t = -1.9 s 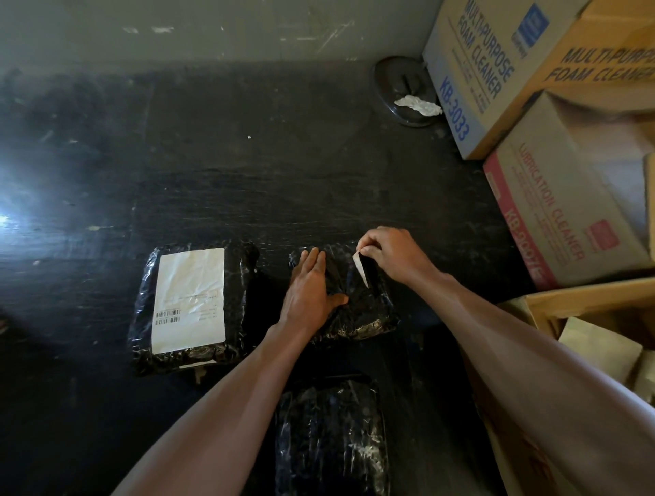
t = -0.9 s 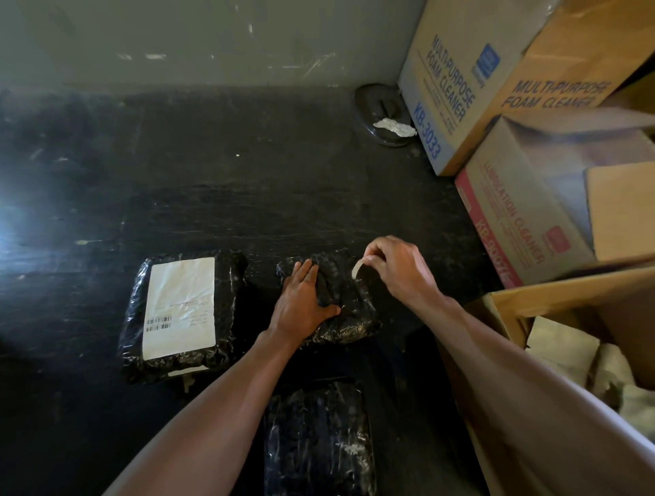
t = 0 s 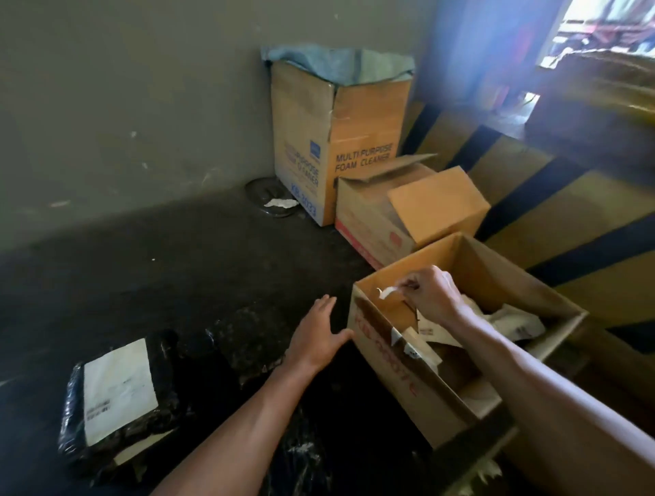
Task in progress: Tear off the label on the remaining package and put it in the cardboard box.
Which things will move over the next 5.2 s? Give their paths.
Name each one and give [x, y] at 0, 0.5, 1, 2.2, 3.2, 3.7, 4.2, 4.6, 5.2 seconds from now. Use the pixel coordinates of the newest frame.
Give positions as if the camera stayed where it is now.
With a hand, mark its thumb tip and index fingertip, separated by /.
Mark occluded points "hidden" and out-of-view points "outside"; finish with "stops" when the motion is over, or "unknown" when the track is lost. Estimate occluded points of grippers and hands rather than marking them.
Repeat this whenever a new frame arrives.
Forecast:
small torn white label strip: [387, 292] [434, 339] [434, 338] hidden hidden [428, 319] [425, 314] [422, 310] hidden
left hand: [352, 327]/[332, 290] [391, 331]/[386, 292] [402, 331]/[385, 295] [403, 330]/[385, 296] [403, 330]/[385, 294] stops
right hand: [399, 289]/[396, 287] [440, 330]/[441, 332] [448, 337]/[440, 339] [445, 315]/[442, 321] [450, 315]/[440, 322] [447, 316]/[433, 320] [428, 315]/[433, 318] stops

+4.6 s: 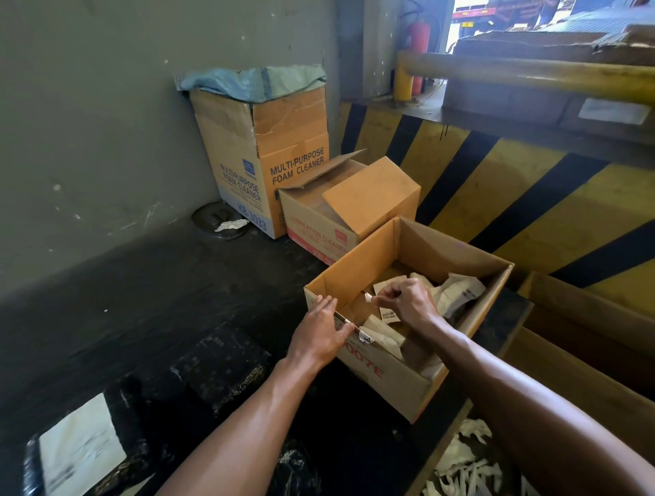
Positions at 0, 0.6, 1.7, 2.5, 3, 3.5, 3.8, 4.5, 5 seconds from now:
black plastic-wrapped package: [222, 368] [222, 368] [222, 368] [215, 364] [217, 387] [246, 471] [249, 479] [246, 468] [246, 468]
left hand: [353, 319]/[333, 290] [354, 319]/[329, 288] [199, 359]/[169, 362] [209, 380]/[179, 377] [203, 406]/[163, 399] outside/[187, 495] outside [61, 481]/[25, 483] [71, 453]/[28, 450]
right hand: [375, 299]/[379, 305] [377, 295]/[379, 304] [248, 329]/[257, 308] [229, 362]/[250, 331] [235, 388]/[260, 347] [269, 484]/[291, 418] [271, 487]/[291, 421] [131, 435]/[149, 397] [94, 406]/[101, 383]

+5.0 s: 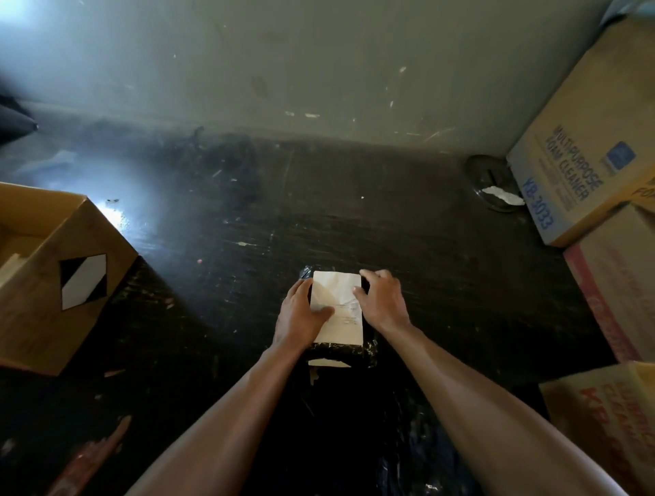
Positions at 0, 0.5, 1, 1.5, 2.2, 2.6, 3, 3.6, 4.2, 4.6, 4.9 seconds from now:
white barcode shipping label: [338, 307] [338, 307] [338, 308] [338, 311] [336, 312] [337, 314] [337, 316] [337, 316] [339, 317] [339, 317] [344, 321]
left hand: [332, 307]/[308, 277] [338, 311]/[304, 274] [339, 313]/[303, 276] [339, 315]/[306, 276] [336, 319]/[306, 280] [334, 319]/[306, 280] [329, 336]/[308, 290] [329, 333]/[311, 290] [322, 344]/[314, 298] [319, 348]/[317, 298] [320, 350]/[317, 297]
right hand: [356, 284]/[364, 268] [354, 281]/[355, 276] [355, 274]/[354, 277] [353, 278]/[352, 280] [349, 281]/[350, 282] [350, 277]/[355, 280] [352, 274]/[357, 276] [352, 274]/[358, 276] [357, 275]/[361, 277] [359, 276]/[363, 278] [365, 278]/[368, 281]

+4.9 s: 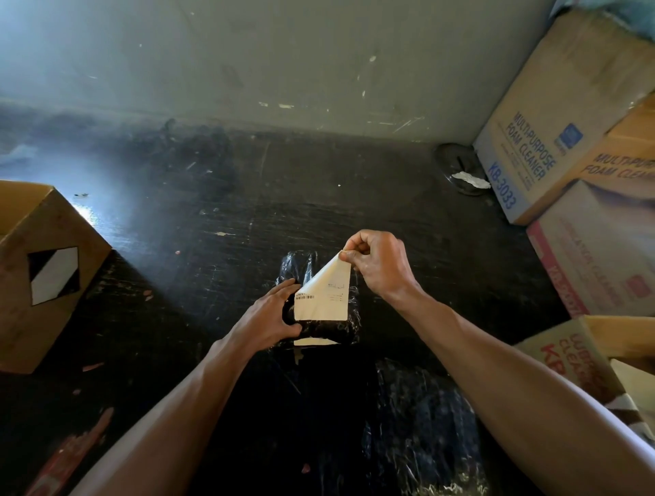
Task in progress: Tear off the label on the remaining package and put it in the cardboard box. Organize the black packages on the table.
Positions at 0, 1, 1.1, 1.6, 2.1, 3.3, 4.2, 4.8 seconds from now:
white barcode shipping label: [324, 292] [341, 286] [377, 222] [416, 231] [555, 288] outside outside hidden
left hand: [303, 326]/[298, 277] [303, 331]/[303, 283] [303, 331]/[303, 284] [303, 325]/[298, 282] [429, 334]/[419, 292] outside/[640, 365] [584, 364]/[547, 297] [303, 307]/[287, 286]
right hand: [342, 253]/[345, 254] [375, 244]/[373, 241] [410, 191]/[414, 187] [453, 222]/[456, 218] [588, 282]/[592, 281] outside outside [367, 295]/[387, 278]

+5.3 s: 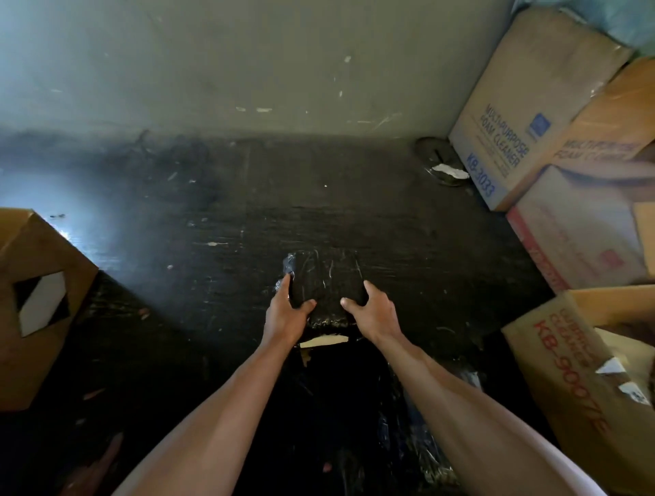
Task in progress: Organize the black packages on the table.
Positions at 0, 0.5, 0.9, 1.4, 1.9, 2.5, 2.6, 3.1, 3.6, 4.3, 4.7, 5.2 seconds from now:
black plastic-wrapped package: [324, 288] [327, 317] [328, 334] [311, 402] [314, 427] stops
white barcode shipping label: [323, 341] [323, 341] [323, 341] [323, 341] [323, 341] [323, 341] [323, 341] [323, 341] [323, 341] [319, 307] stops
left hand: [314, 299]/[291, 273] [303, 334]/[282, 304] [299, 358]/[278, 326] [281, 434]/[260, 398] [287, 465]/[268, 423] [287, 379]/[266, 350] [288, 362]/[267, 335] [311, 323]/[282, 293] [311, 318]/[284, 287] stops
right hand: [343, 296]/[369, 278] [351, 337]/[377, 311] [354, 359]/[378, 328] [339, 435]/[364, 393] [340, 470]/[356, 429] [335, 378]/[353, 345] [335, 358]/[353, 327] [333, 299]/[341, 279] [329, 285]/[327, 273] [331, 276]/[329, 277] stops

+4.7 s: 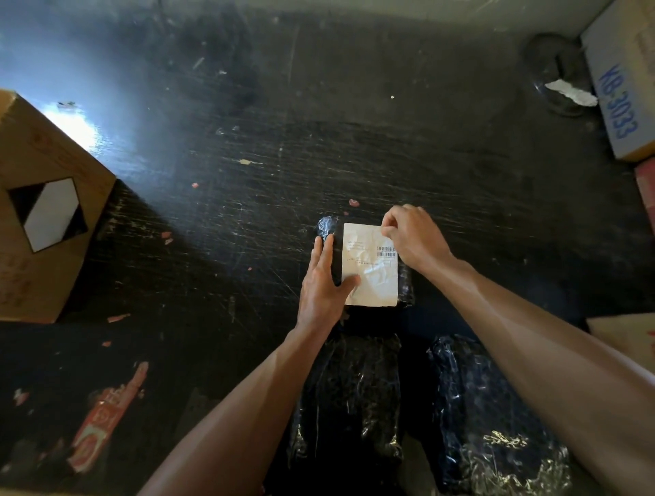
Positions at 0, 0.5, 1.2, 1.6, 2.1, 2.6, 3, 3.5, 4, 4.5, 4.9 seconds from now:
white barcode shipping label: [369, 265] [370, 265] [369, 265] [369, 266] [369, 272] [372, 270] [374, 269] [378, 271] [381, 273] [382, 271] [380, 281]
left hand: [357, 277]/[326, 232] [357, 278]/[326, 233] [356, 276]/[325, 233] [369, 283]/[326, 235] [367, 284]/[324, 234] [364, 286]/[332, 229] [376, 302]/[337, 237] [380, 293]/[337, 231] [374, 291]/[343, 224] [361, 293]/[359, 225] [361, 292]/[357, 226]
right hand: [388, 225]/[384, 226] [387, 226]/[384, 226] [388, 226]/[387, 227] [387, 227]/[385, 226] [387, 237]/[379, 243] [377, 238]/[380, 234] [370, 237]/[369, 235] [377, 242]/[375, 239] [389, 241]/[384, 238] [391, 238]/[388, 236] [389, 257]/[387, 254]

